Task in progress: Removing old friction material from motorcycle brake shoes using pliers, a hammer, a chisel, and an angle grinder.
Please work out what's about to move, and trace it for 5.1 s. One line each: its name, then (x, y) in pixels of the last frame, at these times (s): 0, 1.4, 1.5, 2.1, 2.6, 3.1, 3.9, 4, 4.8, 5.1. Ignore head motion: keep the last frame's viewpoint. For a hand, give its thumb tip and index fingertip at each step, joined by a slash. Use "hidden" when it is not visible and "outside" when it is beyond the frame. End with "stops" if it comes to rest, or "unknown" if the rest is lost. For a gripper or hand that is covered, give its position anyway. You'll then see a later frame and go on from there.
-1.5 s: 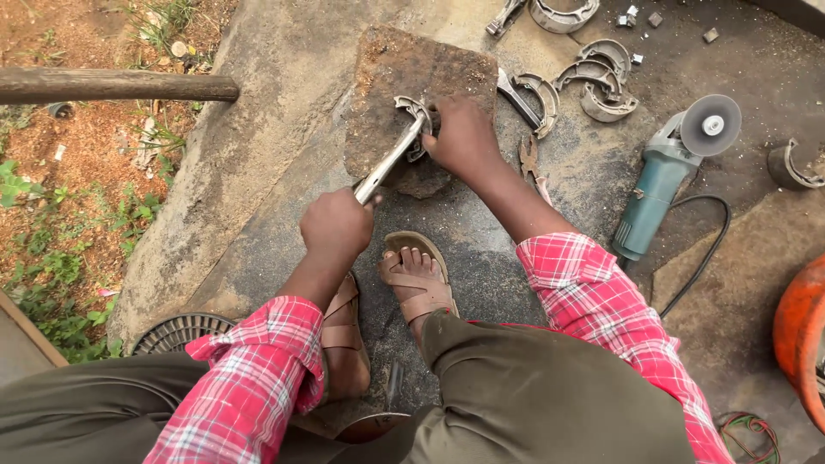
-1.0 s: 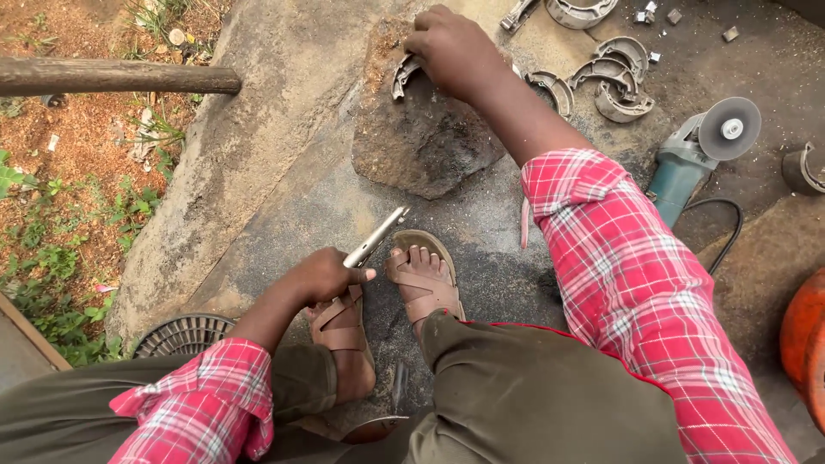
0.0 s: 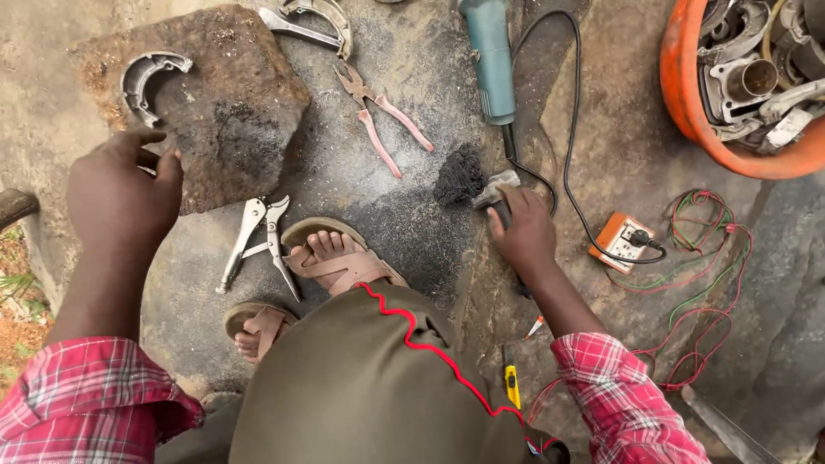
silver locking pliers: (258, 236) (258, 236) (258, 236) (250, 246) (216, 264) (203, 270) (176, 282) stops
curved metal brake shoe: (144, 68) (142, 82) (134, 87) (136, 109) (136, 109) (110, 114) (141, 171) (135, 172) (141, 189) (163, 169)
steel chisel: (297, 28) (341, 79) (343, 59) (386, 55) (359, 122) (335, 263) (155, 190) (144, 196) (206, 222) (164, 173)
steel hammer with dark handle: (500, 201) (458, 207) stops
curved metal brake shoe: (330, 15) (330, 15) (330, 15) (354, 100) stops
left hand: (173, 159)/(162, 139) (109, 59)/(73, 51) (104, 70)/(74, 67) (259, 263)/(173, 246) (197, 288)/(169, 260) (137, 153)/(110, 145) (151, 173)/(131, 170) (150, 175)/(128, 163) (67, 144)/(71, 145) (164, 182)/(150, 179)
right hand: (484, 213)/(497, 186) (355, 104)/(370, 88) (364, 91)/(377, 78) (388, 91)/(389, 89) (375, 132)/(372, 116) (356, 244)/(350, 239) (164, 192)/(161, 174) (152, 203)/(163, 182) (206, 208)/(216, 194) (175, 183)/(173, 159)

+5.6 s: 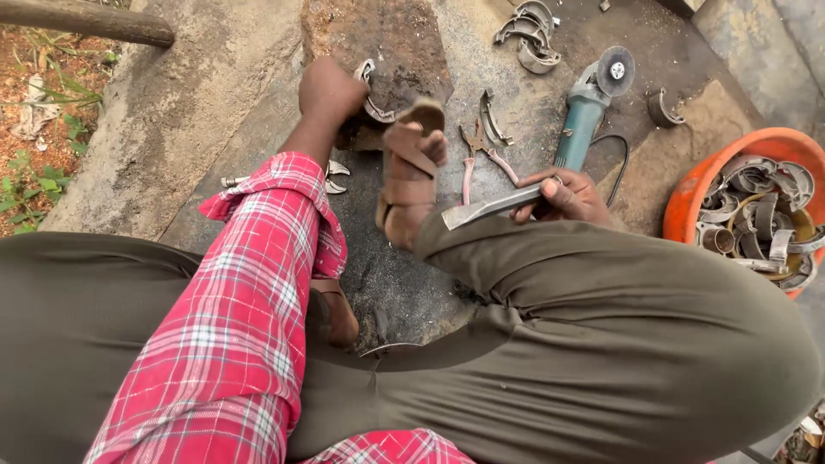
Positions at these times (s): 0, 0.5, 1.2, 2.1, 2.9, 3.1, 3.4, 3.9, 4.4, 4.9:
curved metal brake shoe: (366, 90) (386, 74) (379, 67) (379, 68) (395, 90) (401, 93) (400, 92) (412, 93) (417, 94) hidden
steel chisel: (496, 205) (464, 102) (424, 43) (428, 44) (422, 34) (422, 54) (415, 44) (393, 26) (427, 54) (423, 59)
steel hammer with dark handle: (532, 225) (532, 225) (532, 225) (532, 225) (532, 225) (532, 225) (532, 225) (539, 236) (546, 255) outside
left hand: (360, 92)/(344, 90) (374, 81)/(369, 71) (382, 81)/(370, 60) (382, 80)/(372, 61) (428, 49)/(432, 17) (426, 64)/(425, 45) (425, 60)/(420, 40) (411, 35)/(408, 26) (433, 62)/(432, 40) (422, 67)/(423, 44)
right hand: (548, 184)/(522, 184) (473, 107)/(473, 96) (430, 53)/(433, 34) (439, 51)/(441, 35) (448, 47)/(466, 14) (534, 150)/(546, 138) (531, 265)/(550, 255) (520, 275)/(539, 270) (539, 296)/(542, 295) (517, 80)/(514, 83)

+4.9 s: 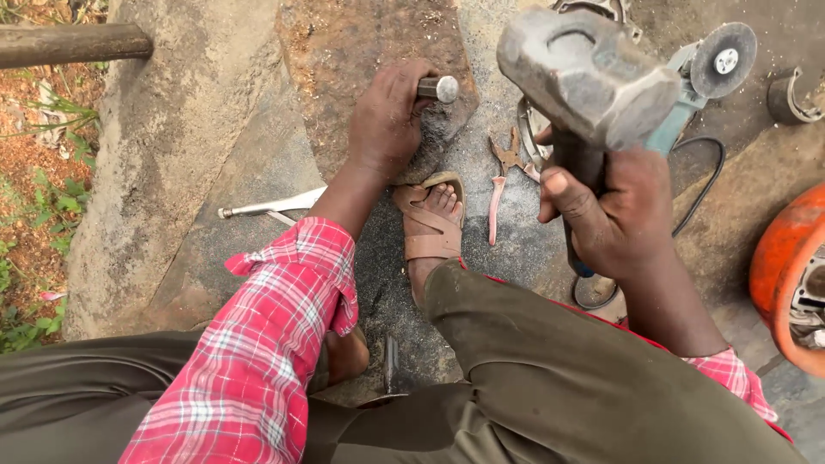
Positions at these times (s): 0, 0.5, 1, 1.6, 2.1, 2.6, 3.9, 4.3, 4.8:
curved metal brake shoe: hidden hidden hidden (396, 122) hidden hidden hidden (366, 124) (377, 88)
steel chisel: (431, 88) (421, 85) (423, 96) (376, 48) (383, 56) (389, 64) (376, 54) (303, 28) (358, 56)
steel hammer with dark handle: (583, 122) (665, 219) (541, 133) (519, 150) (438, 87) (450, 106) (459, 104) (579, 125) (512, 225)
left hand: (430, 96)/(430, 70) (428, 90)/(423, 62) (421, 95)/(429, 67) (399, 47)/(401, 38) (408, 62)/(392, 30) (409, 66)/(399, 31) (411, 65)/(392, 31) (361, 33)/(364, 24) (365, 86)/(339, 61)
right hand: (543, 175)/(542, 163) (756, 205)/(696, 202) (547, 145)/(522, 164) (513, 172)/(503, 182) (444, 127)/(463, 140) (503, 154)/(500, 161) (465, 137)/(477, 159) (573, 165)/(549, 164) (509, 246)/(539, 242)

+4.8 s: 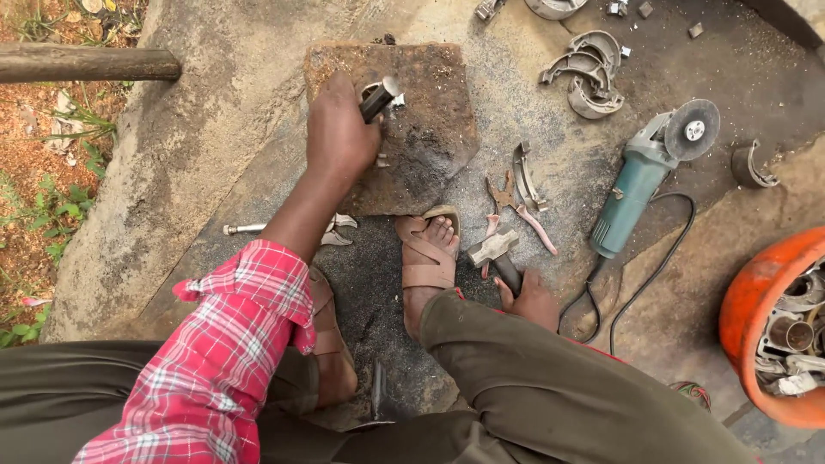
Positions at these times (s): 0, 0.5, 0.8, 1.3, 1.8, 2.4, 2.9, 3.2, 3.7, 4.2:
silver locking pliers: (329, 231) (329, 231) (329, 231) (329, 231) (329, 231) (329, 231) (318, 229) (312, 232) (311, 252) (271, 271)
curved metal brake shoe: (387, 129) (424, 200) (522, 159) hidden hidden hidden hidden hidden hidden hidden
steel chisel: (375, 102) (424, 157) (405, 151) (427, 162) (581, 171) (559, 192) stops
brake shoe with pale lining: (601, 43) (601, 43) (601, 43) (601, 43) (601, 43) (594, 46) (577, 83) (471, 203) (434, 237) (428, 62)
curved metal brake shoe: (576, 64) (576, 64) (576, 64) (576, 64) (576, 64) (576, 64) (538, 79) (564, 84) stops
curved metal brake shoe: (593, 104) (593, 104) (593, 104) (593, 104) (593, 104) (593, 104) (552, 144) (564, 145) stops
left hand: (376, 126)/(355, 103) (440, 197)/(423, 146) (420, 172)/(404, 149) (432, 182)/(425, 157) (465, 196)/(462, 163) (377, 195)/(370, 165) (325, 262)/(305, 228) (307, 267)/(289, 208) (303, 266)/(298, 237) (274, 297)/(259, 270)
right hand: (497, 282)/(524, 280) (452, 195)/(453, 165) (554, 146)/(561, 145) (679, 76)/(670, 73) (564, 176)/(575, 176) (589, 71)/(616, 36) (567, 108)/(579, 94) (473, 212)/(479, 193) (431, 248)/(430, 227) (410, 112)/(409, 96)

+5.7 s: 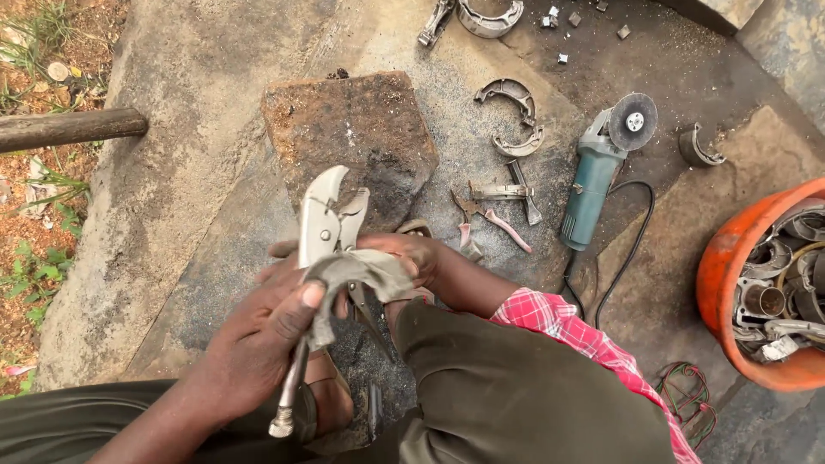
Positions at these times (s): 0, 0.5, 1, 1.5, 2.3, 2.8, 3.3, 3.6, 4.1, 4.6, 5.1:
silver locking pliers: (325, 251) (391, 246) (405, 220) (377, 221) (399, 181) (412, 172) (358, 186) (349, 185) (334, 189) stops
brake shoe with pale lining: (355, 271) (295, 208) (272, 209) (312, 160) (365, 106) (408, 100) (343, 121) (326, 113) (382, 145) (384, 149) (383, 153)
left hand: (308, 293)/(333, 316) (283, 257)/(286, 249) (280, 246)/(282, 232) (303, 186)/(311, 170) (428, 280)/(386, 238) (406, 251)/(382, 234) (396, 273)/(391, 263) (384, 259)/(371, 247) (286, 237)/(277, 205) (286, 237)/(273, 196) (296, 240)/(266, 188)
right hand: (413, 266)/(311, 262) (394, 241)/(358, 234) (419, 259)/(379, 210) (379, 270)/(355, 228) (362, 212)/(359, 181) (354, 189)/(367, 178) (331, 236)/(346, 194) (339, 234)/(350, 229) (380, 256)/(387, 233) (506, 204)/(519, 189) (568, 203)/(600, 203)

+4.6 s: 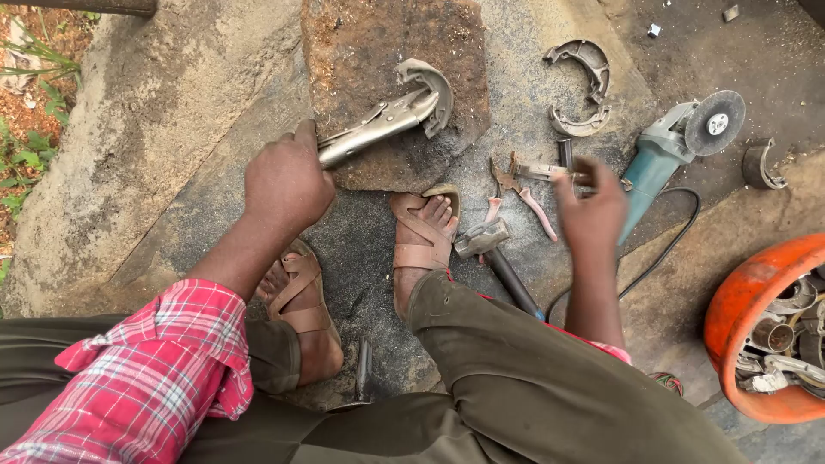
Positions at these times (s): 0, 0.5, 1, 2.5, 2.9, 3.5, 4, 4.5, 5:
silver locking pliers: (367, 131) (370, 132) (359, 141) (359, 141) (358, 115) (374, 103) (371, 88) (376, 94) (377, 95)
brake shoe with pale lining: (436, 88) (431, 92) (435, 95) (435, 95) (436, 81) (443, 50) stops
teal angle grinder: (657, 165) (657, 167) (720, 177) (618, 192) (540, 193) (504, 160) stops
left hand: (308, 171)/(298, 120) (320, 177)/(294, 108) (597, 288)/(600, 180) (421, 251)/(402, 182) (301, 156)/(298, 141) (313, 149)/(293, 118) (322, 132)/(298, 121) (322, 131)/(306, 133) (323, 136)/(306, 135)
right hand: (558, 181)/(575, 167) (612, 189)/(646, 195) (638, 206)/(643, 179) (567, 229)/(572, 206) (519, 244)/(539, 214) (495, 214)/(515, 179) (495, 207)/(513, 170) stops

